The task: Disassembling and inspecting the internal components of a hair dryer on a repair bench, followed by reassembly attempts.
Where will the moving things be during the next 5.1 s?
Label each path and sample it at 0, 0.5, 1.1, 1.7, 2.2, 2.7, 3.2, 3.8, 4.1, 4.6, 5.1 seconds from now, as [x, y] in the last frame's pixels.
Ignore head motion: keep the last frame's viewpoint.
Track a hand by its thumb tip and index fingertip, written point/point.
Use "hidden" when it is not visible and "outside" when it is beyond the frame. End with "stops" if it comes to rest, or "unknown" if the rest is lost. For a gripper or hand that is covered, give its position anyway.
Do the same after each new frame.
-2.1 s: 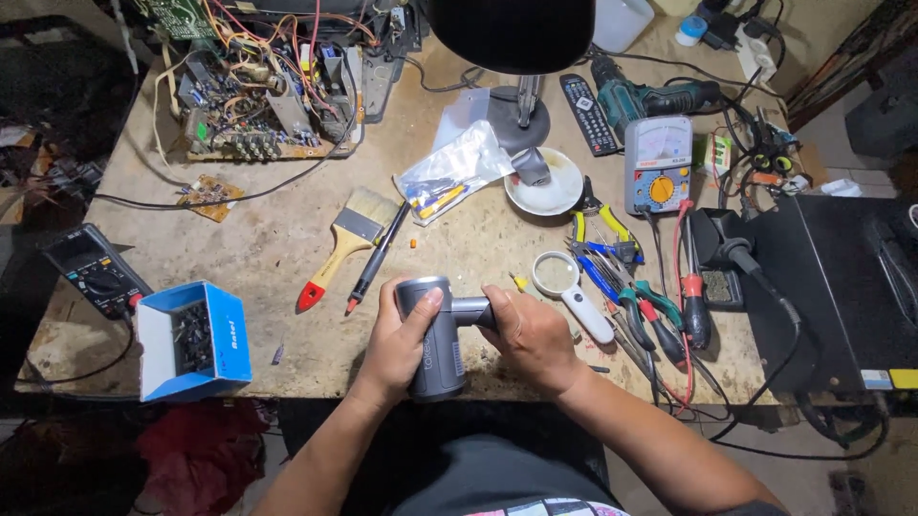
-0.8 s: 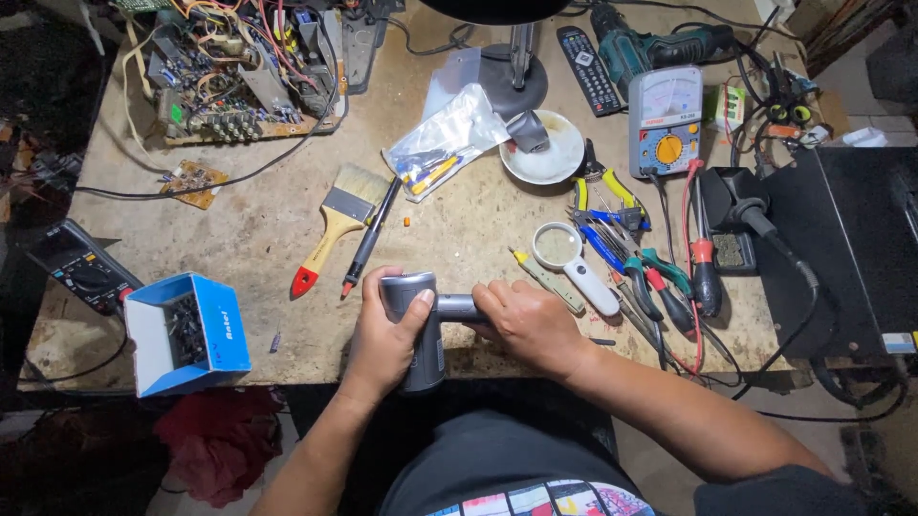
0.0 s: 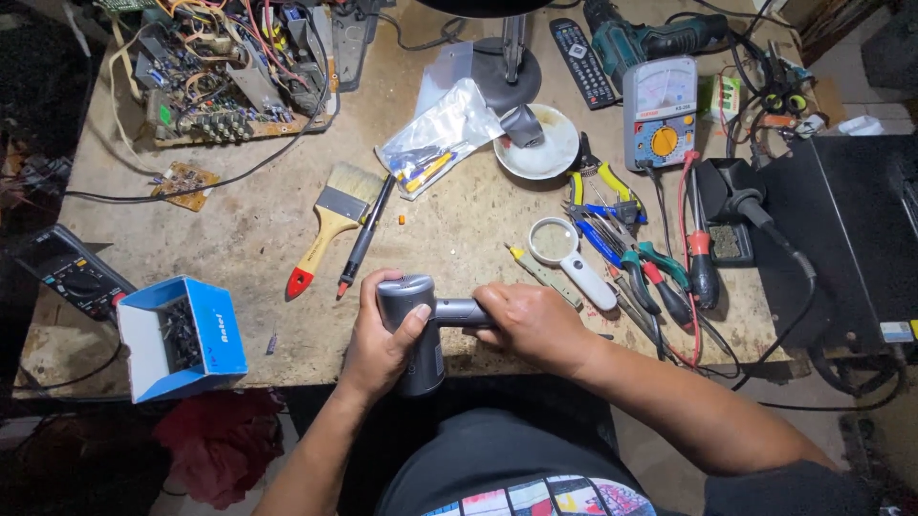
gray hair dryer: [423, 322] [422, 322] [422, 273] [427, 272] [418, 270] [419, 273] [403, 245] [417, 250] [411, 247] [416, 235] [419, 245]
left hand: [431, 308]/[401, 274] [432, 300]/[399, 272] [424, 288]/[418, 212] [453, 288]/[452, 273] [448, 282]/[457, 299] [457, 281]/[469, 301] [447, 278]/[444, 271] [453, 291]/[448, 303] [427, 284]/[435, 292] [422, 250]/[448, 241] [446, 253]/[458, 232]
right hand: [479, 335]/[479, 299] [459, 332]/[470, 306] [456, 271]/[439, 321] [458, 281]/[446, 325] [448, 346]/[453, 346] [445, 351]/[459, 342] [447, 357]/[439, 328] [489, 339]/[481, 324] [555, 307]/[547, 296] [537, 296]/[528, 282] [451, 279]/[478, 267]

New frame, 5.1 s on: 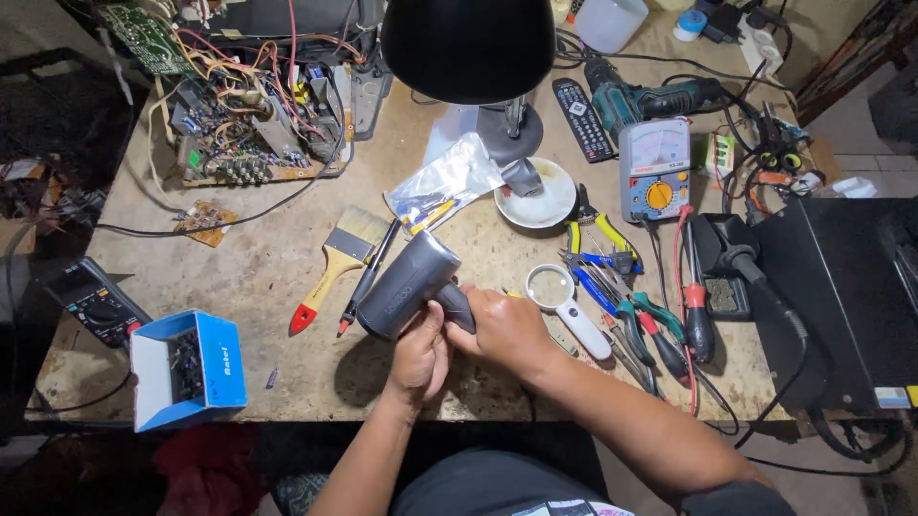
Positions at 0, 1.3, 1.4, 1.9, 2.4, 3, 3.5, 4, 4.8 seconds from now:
gray hair dryer: [417, 288] [414, 267] [421, 268] [377, 260] [278, 279] [360, 270] [455, 267] [456, 265] [464, 258]
left hand: [442, 297]/[455, 276] [427, 315]/[417, 323] [434, 320]/[428, 324] [368, 310]/[377, 295] [304, 321]/[323, 294] [388, 320]/[388, 321] [444, 308]/[428, 304] [434, 313]/[406, 290] [541, 190]/[540, 176]
right hand: [446, 322]/[474, 311] [616, 301]/[624, 289] [619, 304]/[636, 281] [625, 322]/[631, 313] [500, 342]/[503, 328] [626, 292]/[622, 276] [632, 271]/[633, 265] [662, 293]/[655, 288] [655, 345]/[669, 345]

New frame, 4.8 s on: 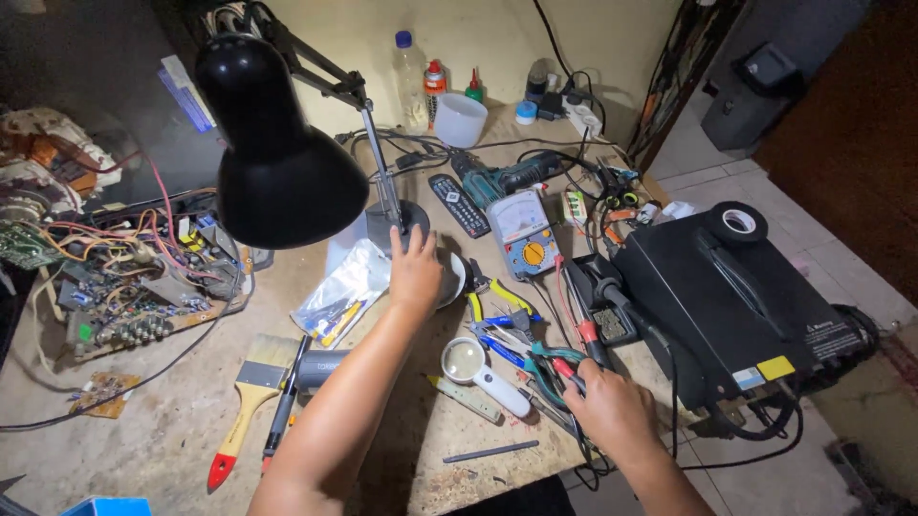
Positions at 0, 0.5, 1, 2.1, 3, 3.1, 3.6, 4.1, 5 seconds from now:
gray hair dryer: [318, 370] [318, 370] [318, 370] [318, 370] [333, 382] [328, 380] [309, 384] [319, 387] [319, 392]
long screwdriver with red and black handle: [564, 368] [622, 395] [632, 391] [473, 412] [503, 407] [507, 414] [469, 438] [462, 431] [470, 424]
left hand: [440, 274]/[438, 261] [451, 266]/[445, 257] [400, 268]/[391, 273] [343, 373]/[349, 376] [375, 408]/[357, 417] [369, 409]/[361, 425] [348, 418]/[338, 434] [355, 429]/[343, 443] [362, 431]/[349, 443]
right hand: [573, 387]/[585, 383] [635, 417]/[641, 400] [659, 413]/[657, 397] [494, 424]/[490, 413] [524, 423]/[523, 406] [527, 432]/[526, 411] [497, 457]/[487, 431] [487, 448]/[478, 425] [489, 439]/[480, 420]

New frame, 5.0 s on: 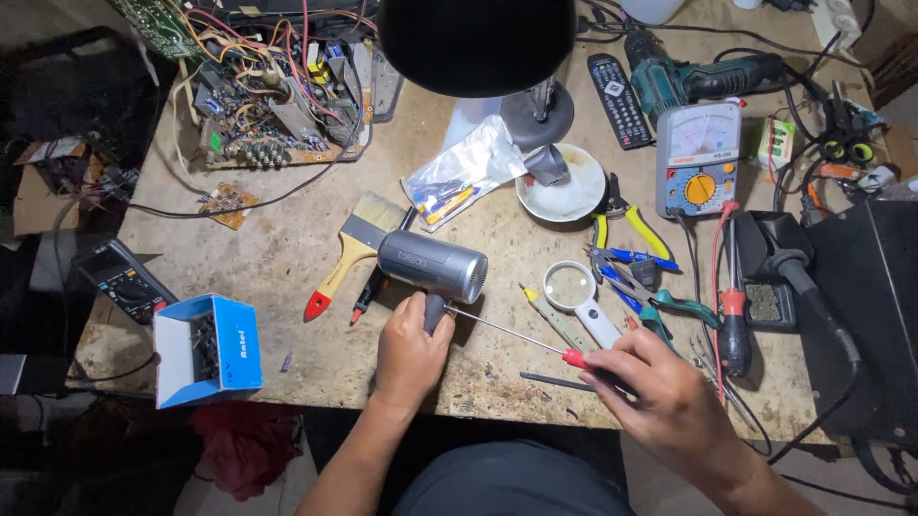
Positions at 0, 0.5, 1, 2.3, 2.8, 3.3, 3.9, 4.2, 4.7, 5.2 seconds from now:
long screwdriver with red and black handle: [575, 358] [574, 364] [571, 371] [559, 385] [558, 380] [552, 376] [554, 379] [546, 376] [563, 361] [655, 238]
right hand: [587, 379]/[584, 357] [586, 364]/[571, 373] [567, 388]/[577, 374] [556, 390]/[553, 374] [548, 392]/[555, 384] [549, 387]/[551, 371] [552, 385]/[547, 378] [549, 394]/[535, 366] [564, 378]/[548, 358] [658, 242]/[657, 226]

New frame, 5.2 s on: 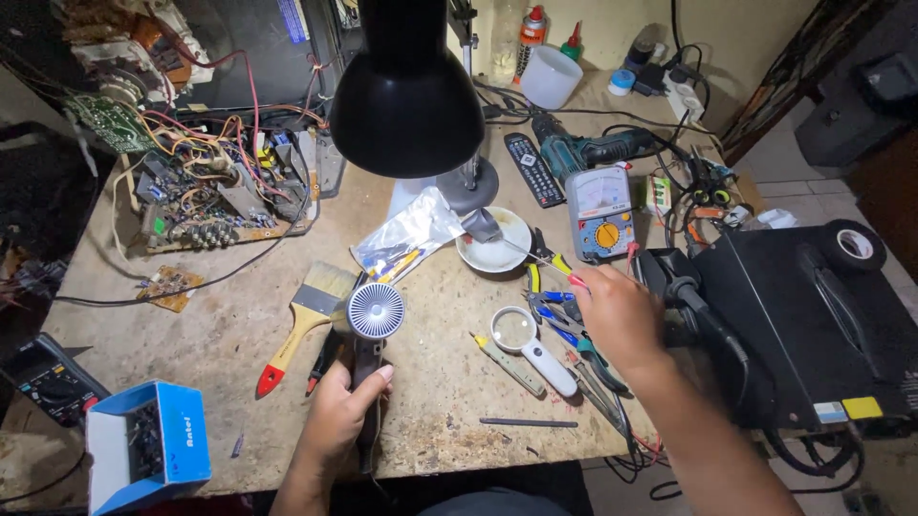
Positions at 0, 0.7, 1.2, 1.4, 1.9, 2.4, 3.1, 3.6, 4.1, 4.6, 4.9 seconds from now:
gray hair dryer: [373, 327] [406, 331] [406, 334] [406, 334] [406, 334] [405, 333] [402, 331] [403, 332] [402, 331] [386, 330] [382, 334]
long screwdriver with red and black handle: [577, 281] [593, 305] [546, 373] [541, 376] [548, 377] [570, 379] [540, 390] [533, 391] [536, 390] [536, 404] [535, 409]
left hand: [387, 369]/[388, 370] [420, 375]/[397, 346] [427, 323]/[415, 301] [420, 318]/[424, 313] [421, 337]/[422, 349] [424, 368]/[396, 353] [412, 365]/[389, 348] [413, 367]/[386, 349] [415, 371]/[396, 355] [401, 373]/[385, 362] [399, 381]/[383, 368]
right hand: [579, 284]/[577, 271] [590, 314]/[593, 300] [543, 387]/[539, 364] [538, 392]/[536, 370] [544, 395]/[540, 371] [581, 402]/[572, 378] [550, 408]/[541, 390] [545, 411]/[539, 394] [550, 410]/[538, 396] [536, 420]/[527, 398] [530, 425]/[532, 410]

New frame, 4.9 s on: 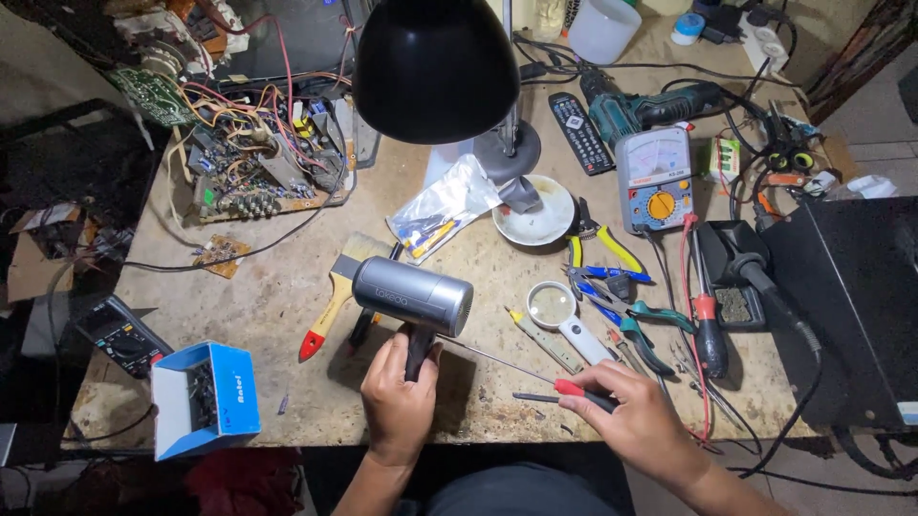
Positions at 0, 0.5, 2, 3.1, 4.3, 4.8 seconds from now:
gray hair dryer: [413, 304] [419, 306] [401, 318] [402, 325] [428, 320] [417, 294]
long screwdriver with red and black handle: [568, 388] [564, 397] [551, 396] [550, 404] [551, 406] [619, 278]
left hand: [430, 351]/[414, 338] [434, 362]/[411, 333] [421, 367]/[399, 387] [420, 368]/[399, 375] [422, 381]/[419, 370] [408, 312]/[429, 320]
right hand: [561, 404]/[565, 389] [560, 407]/[551, 391] [548, 398]/[542, 398] [551, 411]/[553, 395] [547, 412]/[538, 408] [620, 288]/[614, 269]

